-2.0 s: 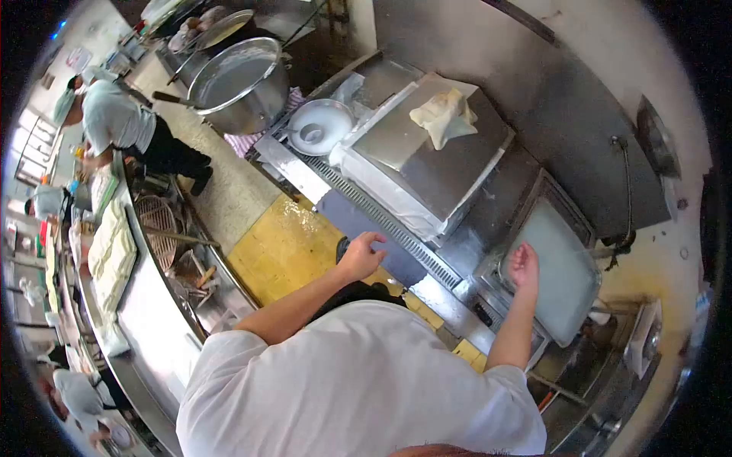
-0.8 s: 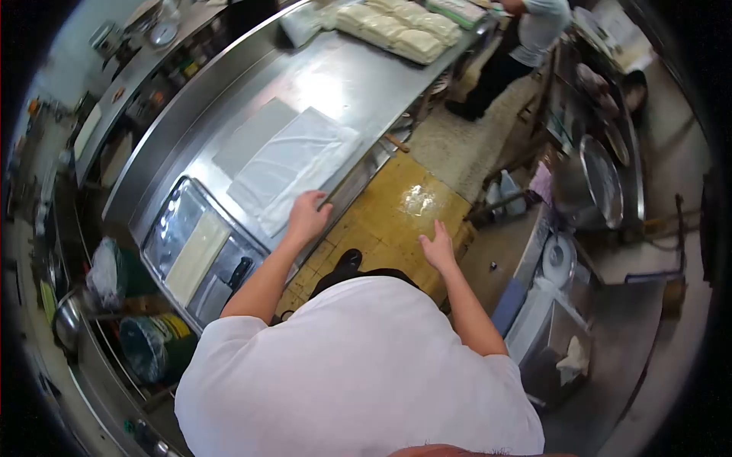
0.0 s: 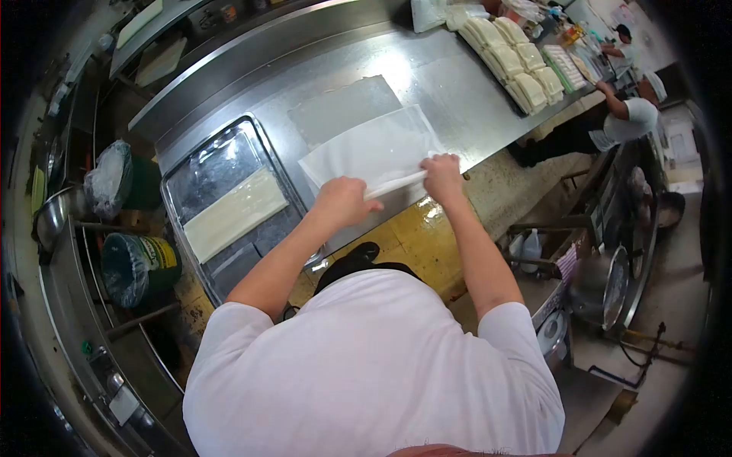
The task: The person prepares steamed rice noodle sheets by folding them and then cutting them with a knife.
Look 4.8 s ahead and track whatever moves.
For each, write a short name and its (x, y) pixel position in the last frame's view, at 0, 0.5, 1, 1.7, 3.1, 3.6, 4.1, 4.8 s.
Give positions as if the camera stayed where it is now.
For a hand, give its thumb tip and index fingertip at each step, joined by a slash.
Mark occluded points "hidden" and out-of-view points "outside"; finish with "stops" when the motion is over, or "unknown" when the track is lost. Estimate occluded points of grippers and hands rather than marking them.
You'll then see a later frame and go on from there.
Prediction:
white steaming cloth: (372, 154) (421, 210) (436, 264) (389, 436) outside outside outside outside
left hand: (372, 205)/(357, 198) (441, 287)/(429, 287) (418, 309)/(415, 302) outside outside/(416, 456) outside outside outside
right hand: (429, 174)/(423, 170) (501, 243)/(500, 242) (496, 333)/(495, 332) (389, 424)/(406, 423) outside outside outside outside

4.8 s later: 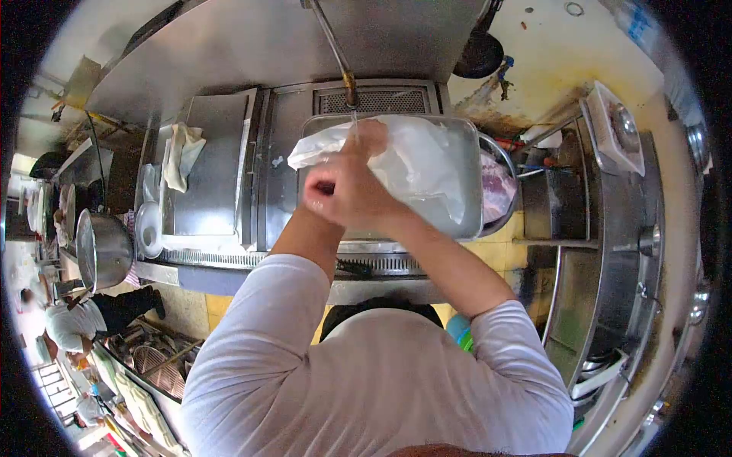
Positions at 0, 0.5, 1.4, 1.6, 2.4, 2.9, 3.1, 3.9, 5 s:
white steaming cloth: (406, 160) (406, 160) (342, 194) (338, 159) (374, 167) (345, 173) (319, 154) (345, 188) (343, 172)
left hand: (382, 141)/(375, 139) (383, 148)/(378, 147) (338, 135)/(340, 129) (298, 96)/(304, 100) (382, 109)/(377, 109) (312, 131)/(311, 125) (287, 125)/(290, 116) (315, 140)/(331, 129) (265, 124)/(268, 115)
right hand: (309, 196)/(313, 192) (313, 223)/(313, 222) (346, 140)/(341, 136) (380, 159)/(379, 151) (392, 115)/(394, 107) (365, 150)/(359, 143) (361, 155)/(352, 153) (351, 151)/(342, 143) (420, 159)/(416, 156)

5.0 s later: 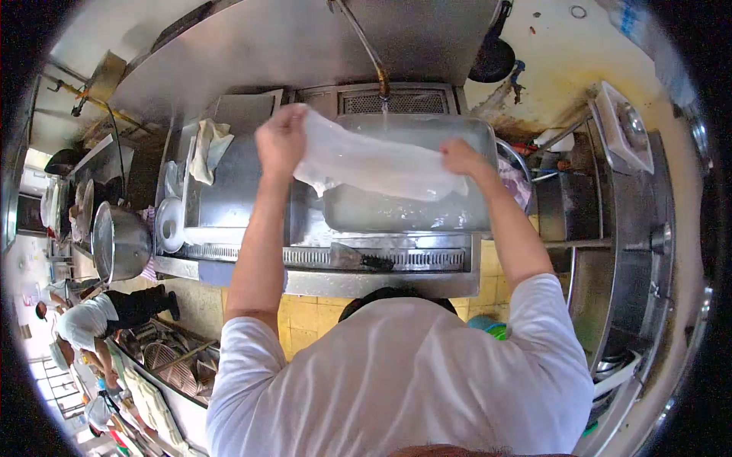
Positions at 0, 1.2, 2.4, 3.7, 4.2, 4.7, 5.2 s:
white steaming cloth: (372, 163) (351, 146) (361, 151) (369, 163) (387, 174) (355, 151) (359, 155)
left hand: (300, 115)/(303, 107) (292, 91)/(291, 88) (296, 100)/(298, 102) (310, 130)/(306, 132) (402, 141)/(394, 145) (304, 104)/(304, 103) (301, 108)/(303, 106)
right hand: (441, 156)/(438, 153) (401, 154)/(395, 145) (421, 154)/(414, 148) (445, 164)/(441, 160) (412, 140)/(408, 137) (428, 164)/(427, 164) (427, 158)/(424, 158)

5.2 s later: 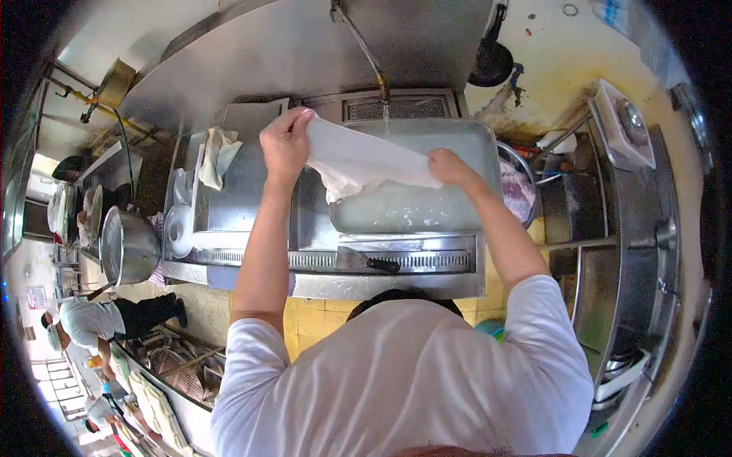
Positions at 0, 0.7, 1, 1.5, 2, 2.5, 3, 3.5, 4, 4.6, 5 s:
white steaming cloth: (364, 159) (371, 173) (365, 166) (348, 156) (358, 158) (387, 175) (367, 158) (400, 204) (394, 179) (366, 165) (369, 167)
left hand: (307, 113)/(309, 112) (372, 128)/(374, 124) (292, 136)/(290, 136) (291, 107)/(293, 100) (305, 105)/(302, 104) (378, 157)/(371, 146) (378, 71)/(374, 67) (375, 187)/(366, 188) (364, 109)/(364, 107) (288, 109)/(289, 109) (304, 111)/(304, 111)
right hand: (430, 161)/(427, 161) (374, 145)/(367, 143) (432, 162)/(430, 162) (414, 163)/(412, 163) (409, 161)/(407, 164) (406, 151)/(404, 153) (379, 128)/(368, 123) (443, 179)/(439, 175) (406, 148)/(403, 145) (442, 156)/(440, 152) (433, 162)/(427, 159)

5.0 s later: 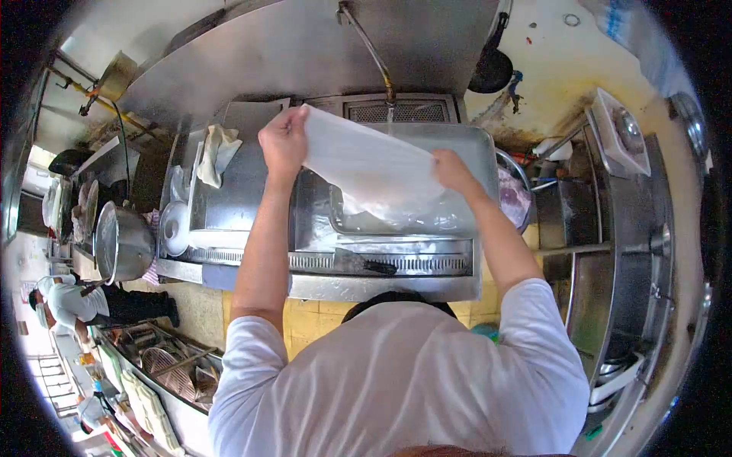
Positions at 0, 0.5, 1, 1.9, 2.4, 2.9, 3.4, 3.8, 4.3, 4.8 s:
white steaming cloth: (368, 169) (408, 191) (429, 165) (404, 162) (413, 175) (418, 177) (399, 173) (399, 173) (399, 173) hidden
left hand: (310, 110)/(310, 110) (416, 152)/(414, 165) (322, 171)/(306, 176) (375, 203)/(373, 174) (391, 183)/(381, 180) (420, 130)/(411, 127) (333, 240)/(326, 238) (296, 366)/(292, 365) (298, 391)/(295, 389) (276, 398)/(274, 397)
right hand: (432, 165)/(427, 163) (428, 122)/(433, 128) (568, 104)/(562, 103) (445, 193)/(435, 169) (473, 225)/(471, 212) (502, 237)/(502, 225) (440, 190)/(434, 180) (377, 123)/(375, 115) (249, 321)/(249, 317) (270, 447)/(270, 445)

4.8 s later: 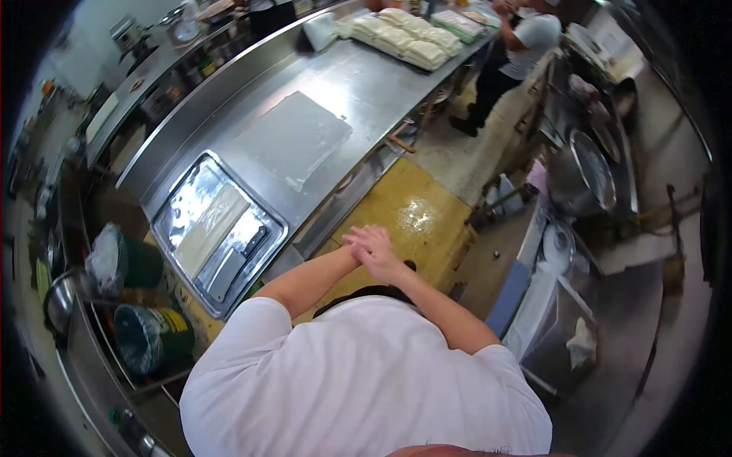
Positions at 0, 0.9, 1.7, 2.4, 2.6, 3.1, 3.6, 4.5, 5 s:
translucent rice noodle sheet: (294, 139) (294, 139) (300, 149) (300, 151) (300, 149) (296, 144) (301, 150) (303, 150) (308, 161)
left hand: (382, 262)/(381, 254) (321, 216)/(309, 216) (237, 137)/(233, 141) (243, 132)/(238, 135) (247, 134)/(241, 138) (242, 123)/(239, 128) (245, 133)/(240, 138) (266, 161)/(264, 163) (253, 161)/(249, 163)
right hand: (351, 250)/(345, 237) (434, 169)/(433, 171) (417, 157)/(420, 158) (330, 77)/(330, 77) (284, 87)/(285, 87) (269, 112)/(269, 117) (297, 92)/(295, 92) (315, 115)/(307, 112) (301, 129)/(299, 115)

